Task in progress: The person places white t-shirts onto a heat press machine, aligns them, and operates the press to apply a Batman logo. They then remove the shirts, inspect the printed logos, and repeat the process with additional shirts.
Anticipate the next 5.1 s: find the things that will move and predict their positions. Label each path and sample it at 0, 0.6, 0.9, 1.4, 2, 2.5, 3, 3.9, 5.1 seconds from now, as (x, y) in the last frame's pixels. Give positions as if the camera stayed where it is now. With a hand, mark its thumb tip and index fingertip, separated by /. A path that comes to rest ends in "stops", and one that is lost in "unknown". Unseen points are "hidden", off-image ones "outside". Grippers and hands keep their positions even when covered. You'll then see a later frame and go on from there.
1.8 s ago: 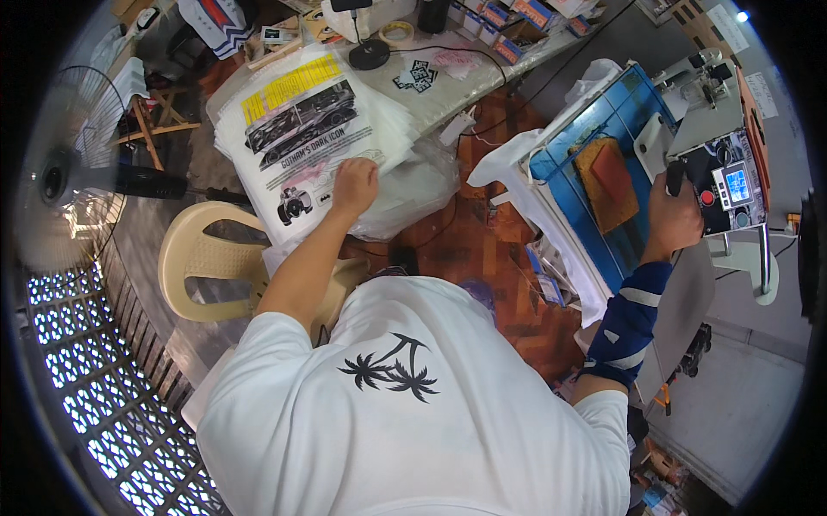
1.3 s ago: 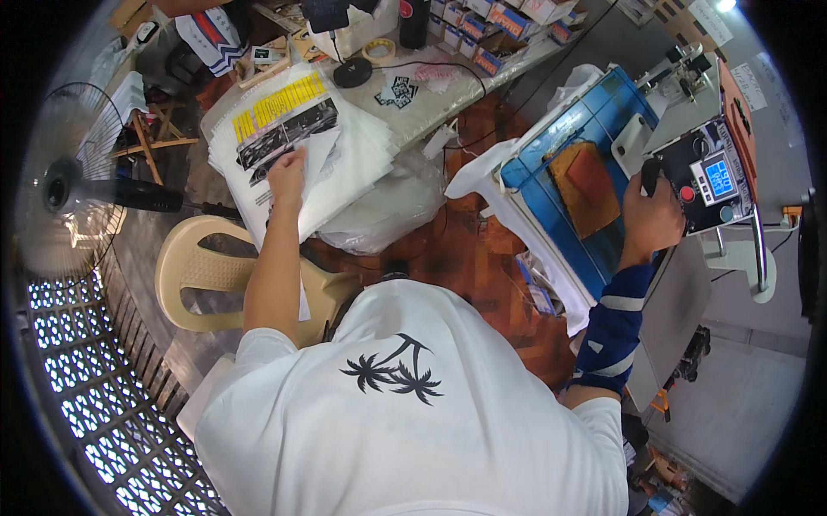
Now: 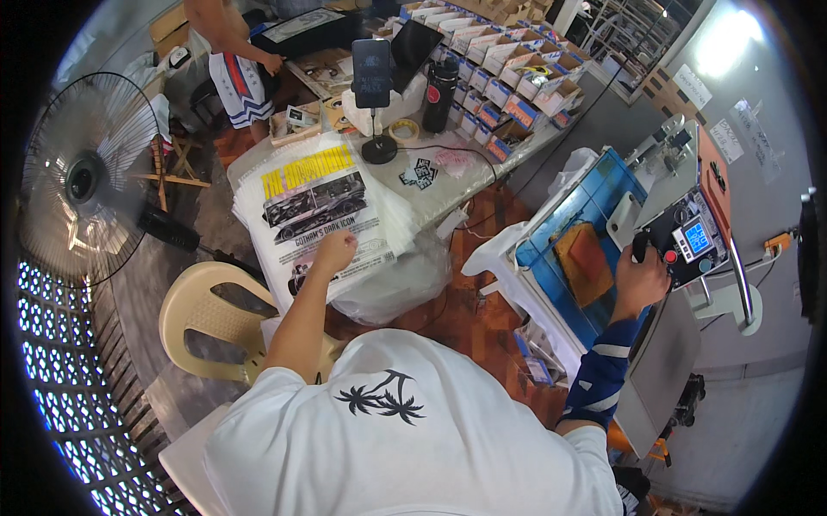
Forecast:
heat press swing head with blue platen: (627, 230) (627, 227) (627, 229) (628, 226) (625, 221) (625, 221) (625, 221) (625, 221) (656, 257)
black charging cable: (476, 152) (476, 152) (476, 152) (476, 152) (467, 156) (454, 165) (459, 171) (447, 155) (440, 159)
left hand: (356, 241)/(352, 240) (380, 115)/(368, 122) (376, 114)/(367, 119) (372, 116)/(366, 119) (454, 239)/(444, 231) (455, 233)/(442, 227) (455, 235)/(449, 224) (413, 137)/(399, 129) (434, 256)/(436, 258)
right hand: (636, 247)/(646, 250) (637, 249)/(646, 252) (638, 252)/(647, 256) (637, 250)/(647, 256) (614, 260)/(634, 256) (468, 236)/(460, 240) (466, 228)/(463, 230) (553, 254)/(560, 241) (658, 294)/(664, 297)

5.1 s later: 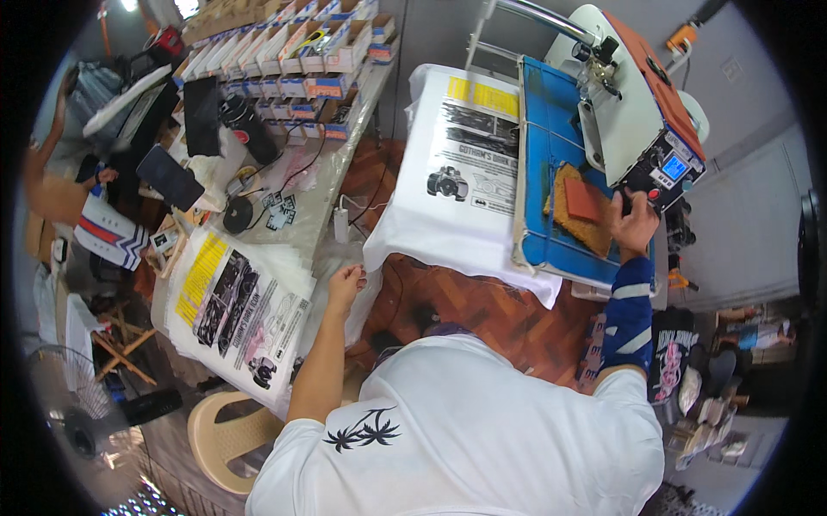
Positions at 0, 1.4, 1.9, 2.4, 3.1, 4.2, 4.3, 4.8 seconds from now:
white t-shirt with Batmobile print: (463, 181) (515, 148) outside outside outside stops
heat press swing head with blue platen: (597, 144) (674, 204) stops
left hand: (359, 268)/(363, 266) (321, 213)/(323, 182) unknown
right hand: (619, 193)/(628, 191) (675, 88)/(662, 70) unknown

